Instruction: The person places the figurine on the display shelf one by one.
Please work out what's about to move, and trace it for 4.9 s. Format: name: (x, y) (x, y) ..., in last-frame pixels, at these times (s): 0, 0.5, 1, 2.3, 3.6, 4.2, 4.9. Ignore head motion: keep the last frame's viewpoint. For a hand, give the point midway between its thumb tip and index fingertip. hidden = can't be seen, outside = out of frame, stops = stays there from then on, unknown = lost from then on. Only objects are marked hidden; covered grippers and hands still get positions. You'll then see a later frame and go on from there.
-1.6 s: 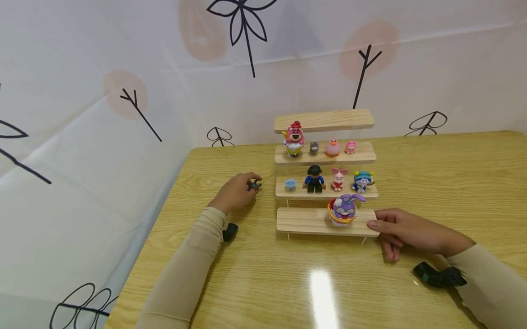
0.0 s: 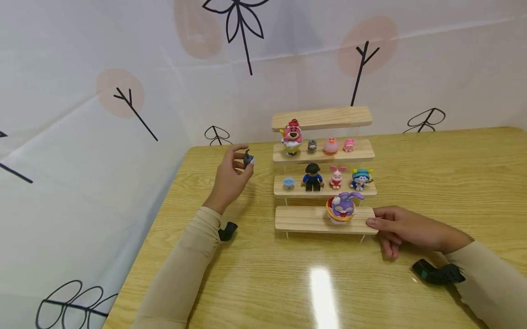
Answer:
small blue figurine with dark gray helmet: (248, 160) (250, 156) (261, 159) (287, 182) (302, 208) (301, 210) (301, 212)
left hand: (259, 154) (260, 150) (271, 155) (298, 182) (311, 209) stops

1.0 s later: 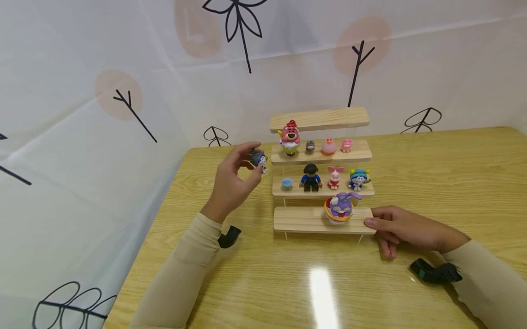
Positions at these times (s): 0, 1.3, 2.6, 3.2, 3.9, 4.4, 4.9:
small blue figurine with dark gray helmet: (259, 160) (285, 182) (301, 209) (299, 211) stops
left hand: (269, 156) (296, 182) (310, 210) (308, 211) stops

